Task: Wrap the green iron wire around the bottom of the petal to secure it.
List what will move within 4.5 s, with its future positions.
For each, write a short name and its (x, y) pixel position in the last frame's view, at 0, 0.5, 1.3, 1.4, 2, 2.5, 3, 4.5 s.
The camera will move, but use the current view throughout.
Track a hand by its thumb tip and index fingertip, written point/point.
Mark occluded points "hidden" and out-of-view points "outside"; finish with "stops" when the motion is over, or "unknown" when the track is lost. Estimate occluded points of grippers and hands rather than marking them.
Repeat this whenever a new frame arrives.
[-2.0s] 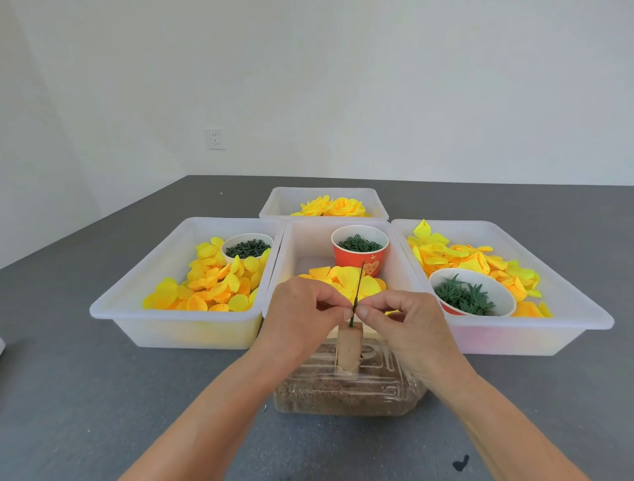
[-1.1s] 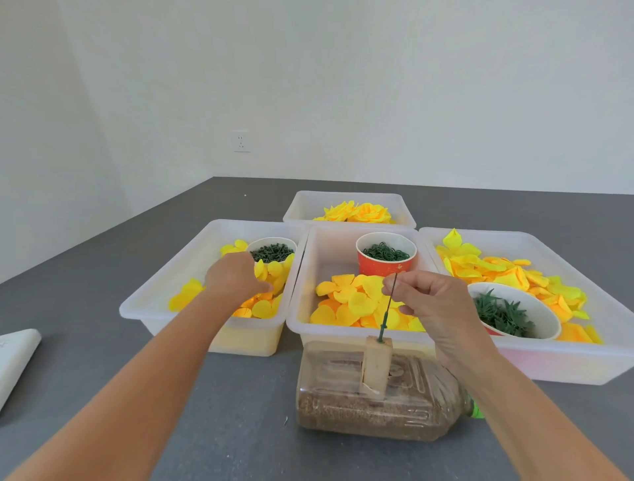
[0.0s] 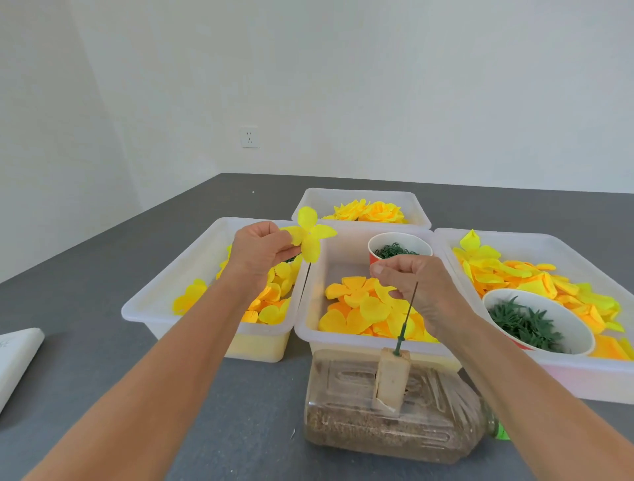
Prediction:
small yellow four-lobed petal: (309, 234) (373, 257) (421, 230) (428, 229) (432, 251) (424, 274) (423, 278) (416, 283)
left hand: (291, 239)/(281, 244) (348, 257)/(346, 255) (400, 219)/(409, 215) (400, 209)/(412, 209) (417, 251)/(416, 236) (409, 275)/(410, 260) (412, 276)/(411, 262) (409, 284)/(409, 273)
right hand: (371, 267)/(368, 265) (372, 258)/(370, 258) (440, 230)/(425, 220) (444, 225)/(430, 216) (432, 243)/(431, 236) (424, 271)/(425, 264) (414, 280)/(412, 265) (411, 284)/(416, 275)

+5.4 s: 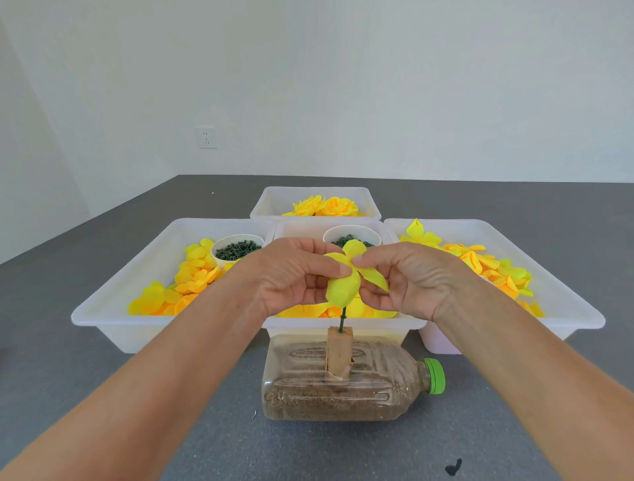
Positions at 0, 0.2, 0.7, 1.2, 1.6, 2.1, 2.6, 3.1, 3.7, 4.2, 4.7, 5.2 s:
small yellow four-lobed petal: (352, 270) (351, 276) (345, 298) (345, 311) (343, 322) (342, 327) (344, 331) stops
left hand: (349, 275)/(352, 259) (350, 284)/(353, 264) (340, 291)/(339, 284) (342, 308)/(340, 293) (340, 317)/(339, 299) (338, 321)/(339, 306) (336, 312)/(334, 295) (345, 317)/(342, 310) (346, 318)/(349, 315) (328, 307)/(349, 294) (325, 263)/(334, 259) (311, 257)/(320, 254)
right hand: (346, 268)/(346, 259) (346, 273)/(345, 263) (346, 295)/(344, 286) (342, 309)/(335, 295) (344, 321)/(343, 302) (344, 322)/(343, 303) (349, 314)/(348, 288) (342, 317)/(346, 314) (363, 264)/(363, 264) (354, 240)/(348, 241) (346, 246)/(347, 245) (351, 240)/(347, 241)

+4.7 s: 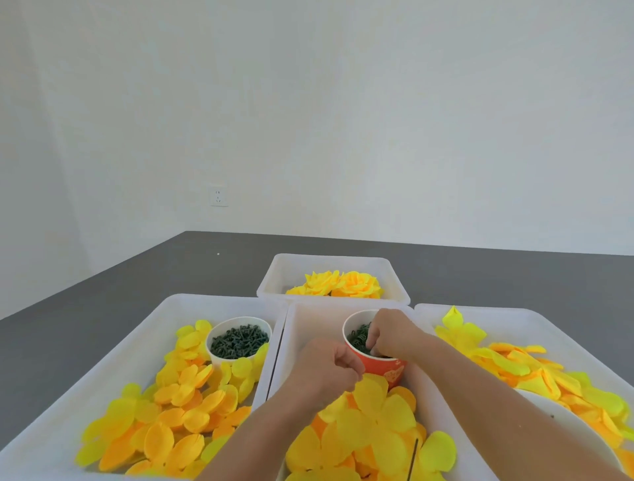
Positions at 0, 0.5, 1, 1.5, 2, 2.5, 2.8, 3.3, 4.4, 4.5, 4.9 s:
small green plastic ring cap: hidden hidden hidden hidden (407, 353) (426, 404) (442, 426) (451, 435) (417, 450) stops
left hand: (352, 376)/(365, 373) (332, 363)/(345, 362) (339, 359)/(346, 361) (345, 350)/(345, 363) (412, 363)/(411, 348) (411, 394)/(426, 383) (434, 412)/(446, 421) (431, 432)/(442, 429) (428, 465)/(426, 466) (438, 480)/(426, 467) outside/(431, 474)
right hand: (373, 339)/(372, 336) (377, 331)/(371, 330) (384, 330)/(373, 326) (379, 347)/(381, 337) (400, 358)/(410, 350) (462, 431)/(440, 410) (463, 468)/(435, 436) (433, 457)/(461, 436) (406, 462)/(413, 445) (407, 463)/(416, 450) (410, 463)/(412, 440)

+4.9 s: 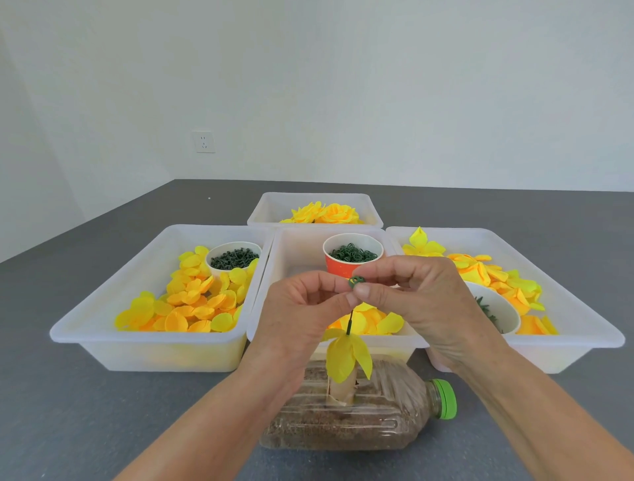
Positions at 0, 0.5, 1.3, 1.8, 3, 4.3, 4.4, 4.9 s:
small green plastic ring cap: (356, 283) (352, 293) (354, 289) (356, 280) (354, 291) (348, 328) (348, 328) (347, 334)
left hand: (365, 298)/(363, 293) (358, 302)/(353, 290) (348, 294)/(352, 283) (351, 290)/(355, 277) (346, 297)/(350, 286) (344, 322)/(349, 320) (343, 320)/(349, 321) (343, 323)/(346, 324)
right hand: (352, 293)/(351, 275) (345, 304)/(348, 287) (346, 302)/(348, 284) (360, 295)/(350, 274) (347, 305)/(348, 291) (346, 329)/(346, 324) (344, 329)/(345, 325) (351, 329)/(348, 327)

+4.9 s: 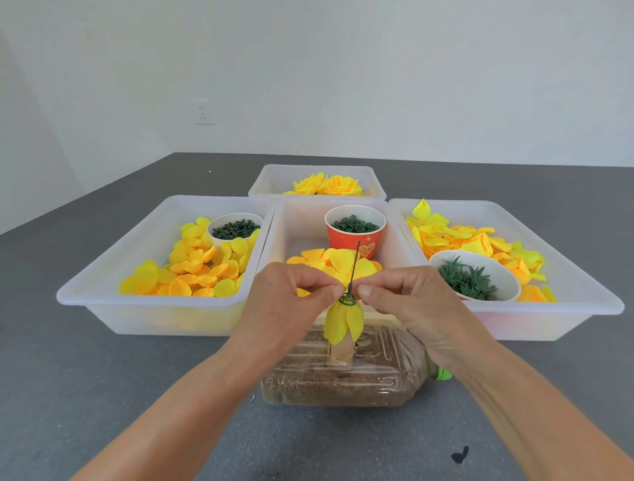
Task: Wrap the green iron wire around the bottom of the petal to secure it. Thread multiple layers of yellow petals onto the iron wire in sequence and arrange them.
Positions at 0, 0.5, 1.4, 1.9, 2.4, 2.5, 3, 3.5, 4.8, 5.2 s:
large yellow four-lobed petal: hidden hidden hidden hidden hidden hidden hidden (367, 235) (388, 180) (367, 224)
left hand: (344, 286)/(347, 287) (347, 294)/(348, 300) (349, 295)/(349, 299) (350, 298)/(352, 294) (348, 296)/(350, 295) (339, 290)/(346, 284) (323, 261)/(326, 263) (343, 227)/(333, 221) (338, 184)/(340, 184) (359, 254)/(360, 235)
right hand: (352, 293)/(350, 290) (344, 299)/(347, 298) (346, 313)/(345, 297) (361, 338)/(351, 308) (370, 266)/(363, 268) (377, 253)/(371, 250) (341, 275)/(342, 275) (374, 222)/(375, 222) (389, 175)/(383, 163) (370, 220)/(351, 205)

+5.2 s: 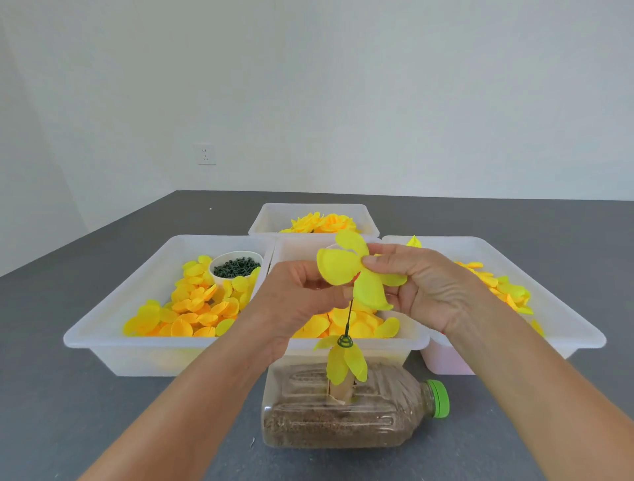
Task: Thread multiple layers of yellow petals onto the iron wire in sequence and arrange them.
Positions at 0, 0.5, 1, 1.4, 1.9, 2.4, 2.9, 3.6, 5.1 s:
large yellow four-lobed petal: (361, 268) (355, 287) (353, 287) (351, 291) (350, 307) (349, 322) (346, 332) (345, 338) (347, 350)
left hand: (355, 296)/(355, 277) (353, 295)/(361, 291) (333, 244)/(344, 277) (349, 285)/(353, 282) (347, 302)/(341, 292) (345, 314)/(339, 300) (340, 327)/(338, 310) (340, 336)/(341, 317) (352, 339)/(347, 335)
right hand: (363, 265)/(346, 250) (355, 287)/(345, 266) (348, 285)/(346, 269) (348, 286)/(342, 276) (348, 302)/(334, 290) (350, 321)/(341, 306) (347, 337)/(342, 318) (348, 343)/(344, 328) (346, 327)/(343, 310)

